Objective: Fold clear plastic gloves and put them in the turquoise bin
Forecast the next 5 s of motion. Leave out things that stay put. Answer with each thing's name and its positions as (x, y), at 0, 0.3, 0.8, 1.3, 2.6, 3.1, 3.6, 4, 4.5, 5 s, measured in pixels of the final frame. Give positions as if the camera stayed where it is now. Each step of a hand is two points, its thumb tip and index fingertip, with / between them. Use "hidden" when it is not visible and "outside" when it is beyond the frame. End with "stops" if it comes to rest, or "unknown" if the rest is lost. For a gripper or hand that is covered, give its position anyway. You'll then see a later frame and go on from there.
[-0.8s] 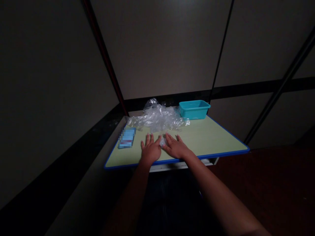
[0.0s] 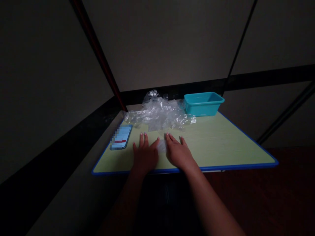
left hand: (156, 149)/(158, 139) (155, 147)/(157, 139) (157, 150)/(155, 141) (157, 152)/(155, 142) (155, 165)/(160, 153) (155, 163)/(158, 157) (156, 163)/(159, 158) (155, 163)/(158, 160) (153, 160)/(159, 154) (152, 161)/(160, 156)
right hand: (170, 149)/(166, 134) (169, 148)/(164, 136) (167, 149)/(163, 138) (159, 159)/(158, 143) (163, 152)/(161, 156) (163, 154)/(159, 152) (162, 155)/(160, 151) (159, 160)/(156, 143) (160, 163)/(156, 148) (162, 150)/(156, 134)

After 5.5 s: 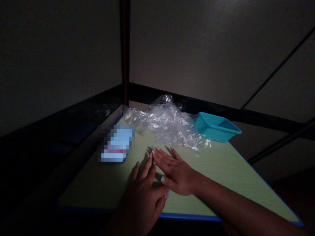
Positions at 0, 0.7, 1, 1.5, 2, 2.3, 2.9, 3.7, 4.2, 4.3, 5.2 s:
folded clear plastic glove: (159, 176) (169, 180) (170, 178) (173, 176) (173, 174) (173, 174) (174, 174) (175, 170) (183, 150) (183, 148) (194, 129)
left hand: (165, 192)/(168, 191) (164, 192)/(168, 186) (162, 191)/(166, 186) (157, 189)/(168, 182) (159, 191)/(166, 187) (159, 190)/(168, 183) (159, 190)/(167, 185) (159, 189)/(166, 170) (184, 147)/(176, 150) (184, 146)/(176, 147) (189, 123)/(188, 125)
right hand: (157, 180)/(151, 154) (169, 173)/(155, 150) (160, 179)/(152, 157) (170, 155)/(162, 139) (157, 175)/(150, 153) (178, 144)/(175, 146) (176, 168)/(179, 167) (176, 163)/(179, 163) (187, 145)/(187, 147) (188, 142)/(187, 143) (202, 129)/(204, 132)

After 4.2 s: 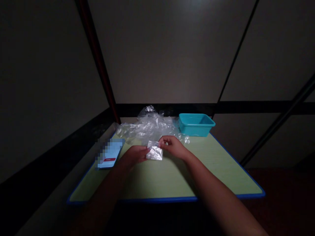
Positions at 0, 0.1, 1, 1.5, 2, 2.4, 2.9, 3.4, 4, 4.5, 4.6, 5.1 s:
folded clear plastic glove: (155, 151) (156, 149) (167, 132) (211, 119) (230, 118) (204, 143) (184, 154) (178, 155) (181, 157) stops
turquoise plastic bin: (196, 125) (196, 125) (196, 125) (194, 124) (202, 132) (187, 160) (180, 159) (176, 158) (176, 157) (178, 157) stops
left hand: (152, 148)/(153, 152) (155, 148)/(153, 149) (161, 128)/(161, 130) (188, 129)/(189, 124) (192, 139)/(191, 140) (182, 183)/(189, 179) (184, 183)/(195, 182) (182, 183)/(193, 180) (179, 180)/(186, 179) (179, 182)/(188, 180) stops
right hand: (156, 146)/(159, 147) (158, 144)/(160, 145) (173, 131)/(175, 133) (216, 122)/(219, 126) (240, 122)/(241, 126) (214, 144)/(219, 146) (190, 153)/(193, 156) (186, 154)/(185, 155) (188, 153)/(185, 149) (195, 162)/(191, 169) (195, 165)/(194, 174) (192, 169)/(191, 166)

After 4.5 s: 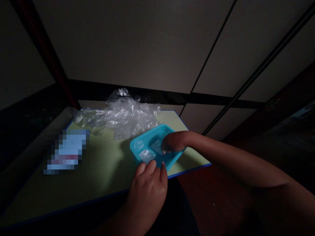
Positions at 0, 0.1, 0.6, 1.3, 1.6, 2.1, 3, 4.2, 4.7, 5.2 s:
folded clear plastic glove: (157, 146) (157, 146) (158, 146) (177, 147) (188, 127) hidden hidden hidden hidden hidden
turquoise plastic bin: (157, 147) (157, 148) (158, 148) (178, 148) (188, 126) (173, 112) stops
unfolded clear plastic glove: hidden hidden hidden hidden hidden (146, 126) (143, 125) (136, 135) (138, 146) (141, 144)
left hand: (159, 170)/(165, 167) (158, 171)/(165, 166) (156, 171)/(164, 165) (151, 147)/(153, 132) (131, 130)/(128, 120) (121, 130)/(115, 124) (142, 140)/(144, 127) (123, 123)/(118, 123) (134, 132)/(131, 128) (134, 130)/(131, 130)
right hand: (170, 149)/(166, 155) (170, 151)/(169, 159) (167, 155)/(166, 152) (187, 157)/(188, 160) (191, 133)/(191, 133) (174, 116)/(175, 115) (156, 114)/(149, 116) (145, 130)/(145, 124) (142, 134)/(140, 135) (144, 128)/(145, 127)

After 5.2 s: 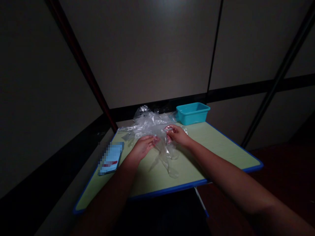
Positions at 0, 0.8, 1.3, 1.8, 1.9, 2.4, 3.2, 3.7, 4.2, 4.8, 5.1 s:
unfolded clear plastic glove: (165, 148) (165, 153) (163, 144) (165, 143) (164, 139) (167, 140) (168, 147) (169, 147) (166, 140) (162, 145) (158, 146)
left hand: (156, 136)/(154, 136) (151, 131)/(154, 136) (148, 130)/(151, 132) (153, 134)/(152, 134) (155, 136)/(152, 135) (152, 134)/(148, 136) (154, 135)/(154, 133) (156, 137)/(156, 133) (154, 137)/(151, 135) (146, 130)/(143, 132) (143, 128)/(143, 131)
right hand: (164, 132)/(165, 131) (165, 132)/(167, 134) (166, 127)/(169, 131) (168, 125)/(170, 128) (170, 124)/(171, 127) (174, 121)/(175, 123) (168, 130)/(170, 131) (171, 127)/(172, 127) (171, 124)/(175, 125) (174, 119)/(171, 124) (169, 129)/(167, 131)

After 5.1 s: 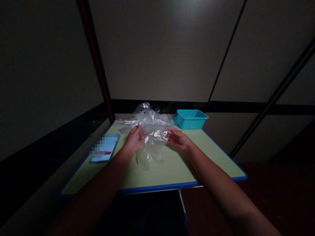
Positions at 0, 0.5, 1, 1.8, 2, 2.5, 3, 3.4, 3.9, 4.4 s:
unfolded clear plastic glove: (154, 144) (158, 147) (158, 141) (149, 135) (150, 153) (152, 159) (152, 161) (155, 155) (157, 150) (157, 146)
left hand: (143, 124)/(142, 126) (148, 127)/(153, 133) (142, 125)/(142, 127) unknown
right hand: (169, 130)/(167, 131) (166, 134)/(168, 134) (166, 131)/(165, 135) (169, 128)/(169, 138) (172, 123)/(169, 129) (169, 130)/(170, 132) (164, 138)/(166, 139) (166, 133)/(171, 134) (166, 133)/(172, 133) (169, 129)/(171, 130)

